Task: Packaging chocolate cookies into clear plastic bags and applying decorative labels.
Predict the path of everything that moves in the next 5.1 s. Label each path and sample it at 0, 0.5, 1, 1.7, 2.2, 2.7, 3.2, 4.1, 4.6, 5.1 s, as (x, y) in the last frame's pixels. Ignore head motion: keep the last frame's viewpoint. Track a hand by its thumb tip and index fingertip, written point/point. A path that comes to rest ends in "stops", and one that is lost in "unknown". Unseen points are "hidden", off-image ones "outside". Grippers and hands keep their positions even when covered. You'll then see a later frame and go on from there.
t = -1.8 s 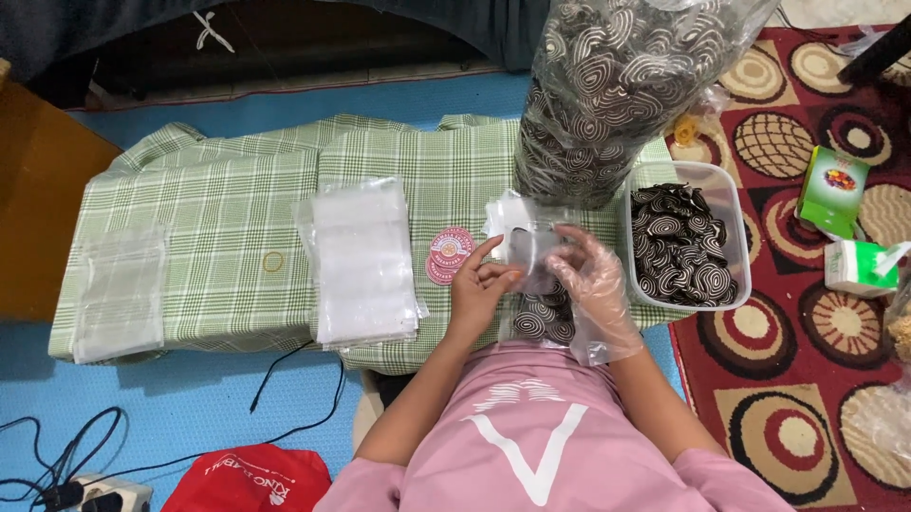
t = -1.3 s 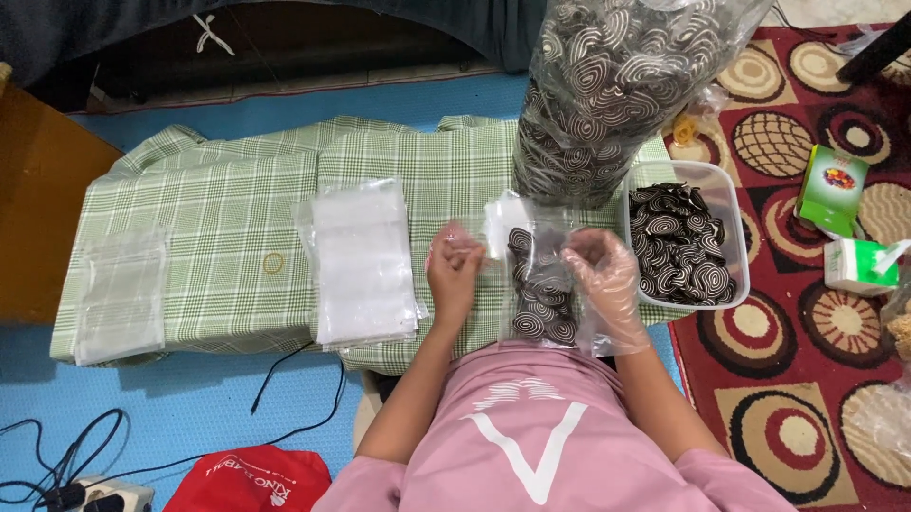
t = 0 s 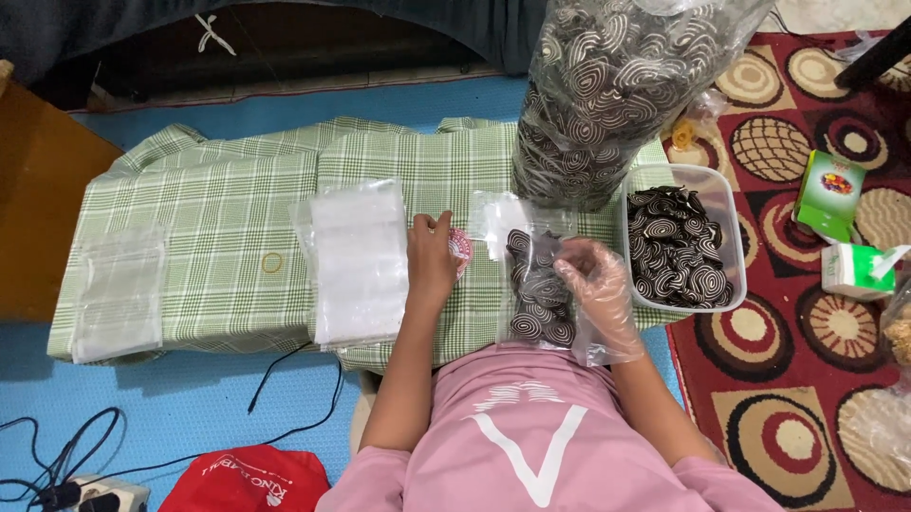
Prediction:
small clear plastic bag: (542, 263) (535, 267) (533, 275) (526, 273) (530, 271) (531, 276) (528, 276) (535, 283) stops
round pink label: (457, 246) (495, 239) (502, 256) (494, 256) (489, 255) (523, 251) (524, 255) (576, 229) (539, 251) (544, 244)
left hand: (459, 258)/(449, 216) (499, 246)/(504, 236) (533, 267)/(527, 262) (527, 287)/(521, 269) (487, 269)/(494, 258) (521, 258)/(526, 257) (519, 261)/(527, 259) (530, 277)/(520, 271) stops
right hand: (554, 265)/(561, 249) (542, 274)/(552, 235) (537, 281)/(547, 239) (539, 274)/(548, 236) (538, 277)/(550, 240) (551, 262)/(552, 240) (544, 254)/(547, 234) (595, 233)/(594, 223) (556, 255)/(564, 256) (561, 252)/(569, 249)

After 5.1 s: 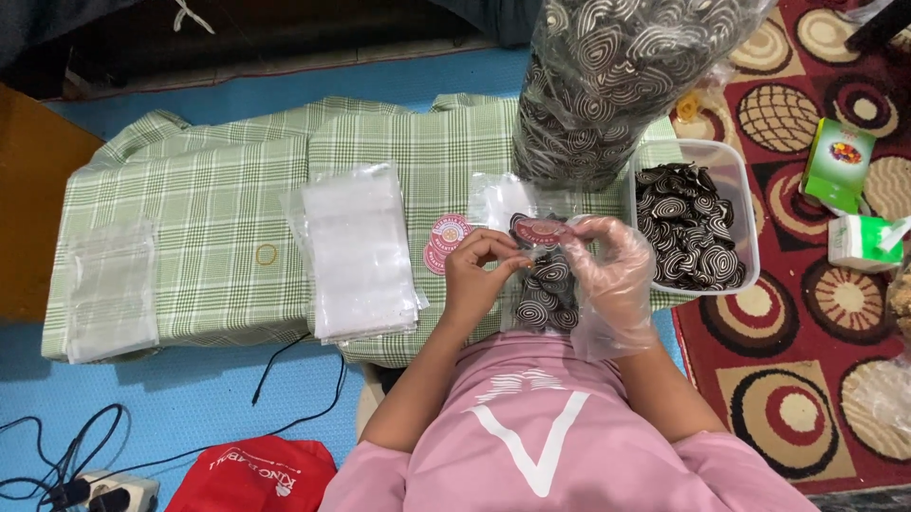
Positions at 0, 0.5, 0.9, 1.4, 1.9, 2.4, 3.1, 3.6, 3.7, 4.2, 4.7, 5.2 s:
small clear plastic bag: (534, 267) (529, 266) (530, 267) (531, 263) (530, 263) (527, 262) (525, 261) (523, 258) (521, 258) (517, 259) stops
round pink label: (542, 230) (535, 235) (526, 241) (547, 223) (541, 232) (525, 240) (522, 249) (520, 253) (519, 254) (513, 261) (517, 266) (520, 272)
left hand: (530, 261)/(516, 255) (530, 257)/(518, 251) (533, 260)/(520, 255) (523, 251)/(520, 240) (525, 251)/(511, 235) (523, 253)/(511, 232) stops
right hand: (560, 239)/(569, 235) (553, 241)/(566, 236) (546, 239)/(556, 233) (570, 229)/(576, 226) (570, 235)/(573, 237) (549, 250)/(553, 240) (535, 247)/(544, 238) (531, 250)/(542, 239) (529, 251)/(539, 240) (519, 260)/(531, 248) (542, 259)/(554, 253) (547, 263)/(544, 266)

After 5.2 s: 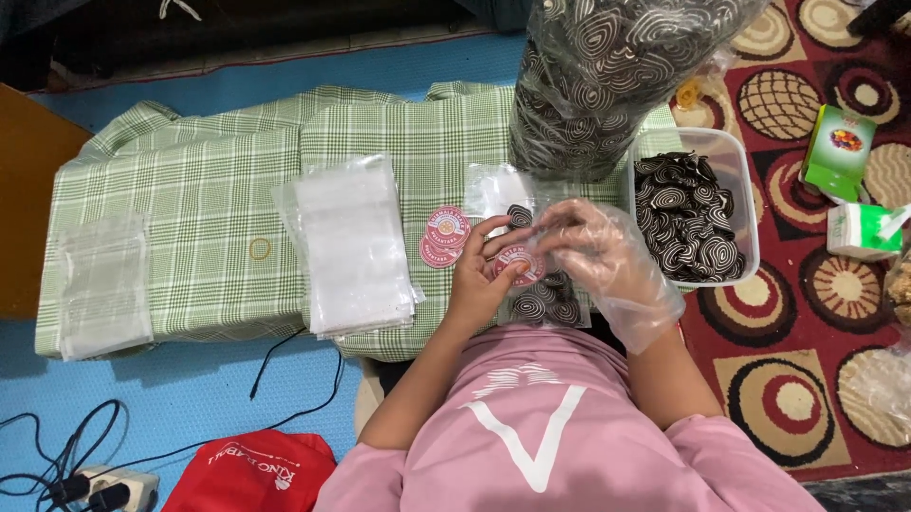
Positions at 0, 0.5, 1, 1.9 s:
round pink label: (518, 265) (515, 258) stops
left hand: (526, 266)/(506, 217) (523, 258)/(495, 217) (510, 253)/(486, 208) (518, 258)/(509, 225)
right hand: (546, 255)/(542, 258) (546, 261)/(544, 254) (525, 254)/(536, 249) (534, 254)/(539, 250)

